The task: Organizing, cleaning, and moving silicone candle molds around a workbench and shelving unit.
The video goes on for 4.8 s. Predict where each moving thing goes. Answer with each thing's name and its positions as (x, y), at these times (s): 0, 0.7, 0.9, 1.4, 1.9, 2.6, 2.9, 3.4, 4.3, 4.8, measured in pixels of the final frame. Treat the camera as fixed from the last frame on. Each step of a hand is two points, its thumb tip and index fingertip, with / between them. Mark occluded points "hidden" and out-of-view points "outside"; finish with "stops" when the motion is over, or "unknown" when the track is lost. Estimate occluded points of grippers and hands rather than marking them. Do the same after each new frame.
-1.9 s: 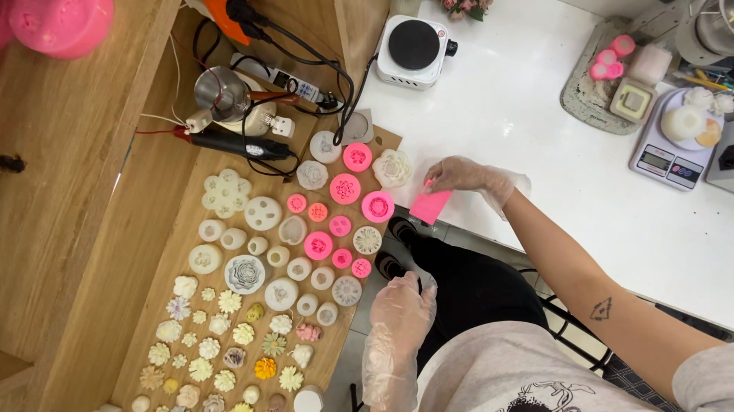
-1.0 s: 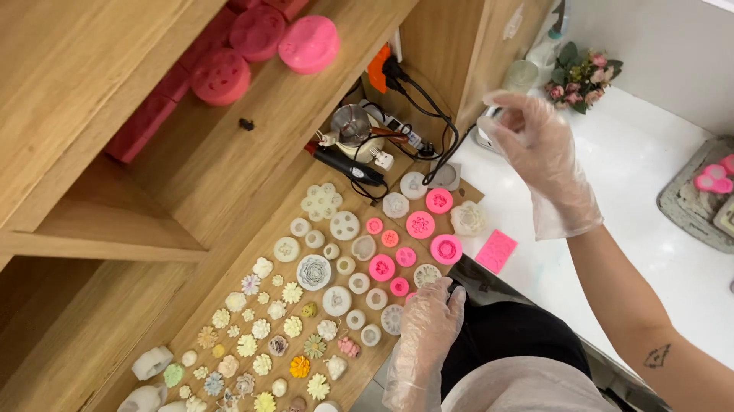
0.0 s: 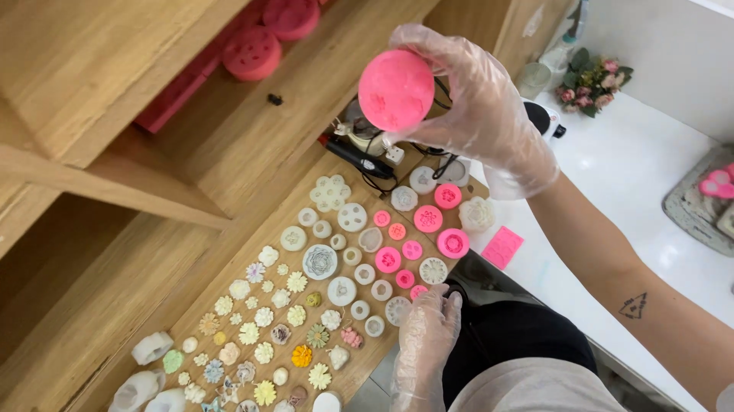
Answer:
round pink mold with shallow cavities: (396, 90) (536, 220) (527, 218) (535, 213) stops
round pink mold with flower cavities: (291, 15) (291, 15) (291, 15) (291, 15) (291, 15) (301, 31) (293, 23) (300, 9) (605, 225) (581, 232)
round pink mold with small deep holes: (251, 53) (251, 53) (251, 53) (251, 53) (251, 53) (268, 64) (252, 68) (248, 51) (340, 21) (544, 262)
left hand: (457, 298)/(446, 289) (493, 311)/(481, 300) (493, 313)/(481, 302) (492, 298)/(480, 288) (436, 222)/(423, 200) (284, 57)/(234, 46) (274, 46)/(231, 69) (258, 15)/(222, 24) (382, 66)/(317, 22) (556, 269)/(523, 251)
right hand: (390, 139)/(411, 43) (521, 228)/(551, 209) (516, 230)/(539, 206) (531, 186)/(550, 164) (341, 34)/outside (295, 61)/outside (288, 55)/outside (299, 49)/outside (621, 219)/(608, 216) (563, 246)/(580, 219)

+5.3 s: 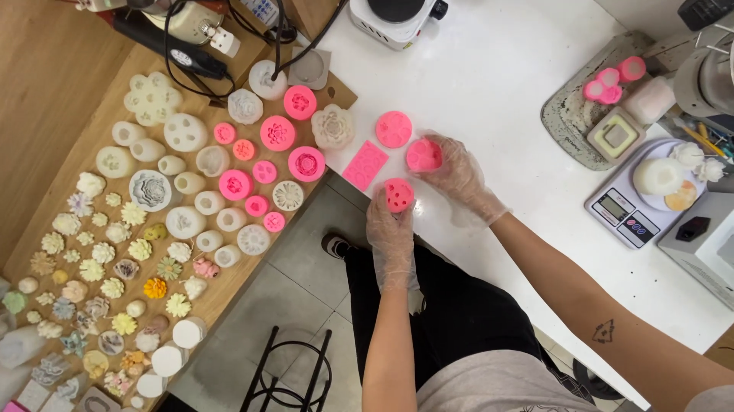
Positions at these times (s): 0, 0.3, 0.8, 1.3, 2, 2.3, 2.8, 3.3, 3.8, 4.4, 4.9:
round pink mold with flower cavities: (423, 156) (421, 155) (419, 159) (425, 162) (433, 167) stops
round coral mold: outside outside outside outside outside outside outside outside (252, 141) (461, 185) (463, 178)
small square coral mold: outside outside outside outside outside outside outside outside (184, 216) (433, 217) (437, 210)
left hand: (412, 205)/(384, 188) (411, 198)/(382, 179) (406, 209)/(370, 189) (336, 286)/(337, 263) outside outside (15, 195)/(47, 192) outside/(32, 172) (150, 202)/(198, 144) (434, 219)/(417, 195) (441, 218)/(420, 205)
right hand: (413, 177)/(424, 136) (411, 177)/(424, 135) (419, 174)/(433, 134) (261, 150)/(278, 92) outside outside outside outside (249, 217)/(251, 161) (468, 195)/(480, 173) (471, 185)/(470, 169)

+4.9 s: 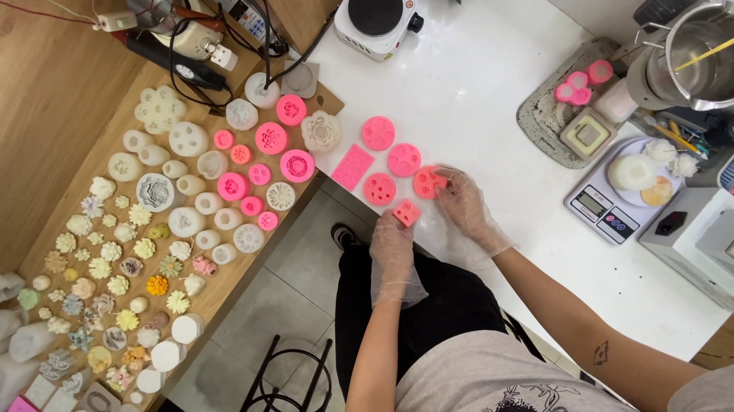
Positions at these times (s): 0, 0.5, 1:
round coral mold: (429, 182) (420, 185) (405, 216)
small square coral mold: (406, 213) (398, 206) (378, 241)
left hand: (412, 222)/(392, 210) (407, 219)/(381, 205) (294, 220)/(283, 214)
right hand: (436, 188)/(435, 173) (429, 184)/(433, 166) (384, 138)/(391, 115)

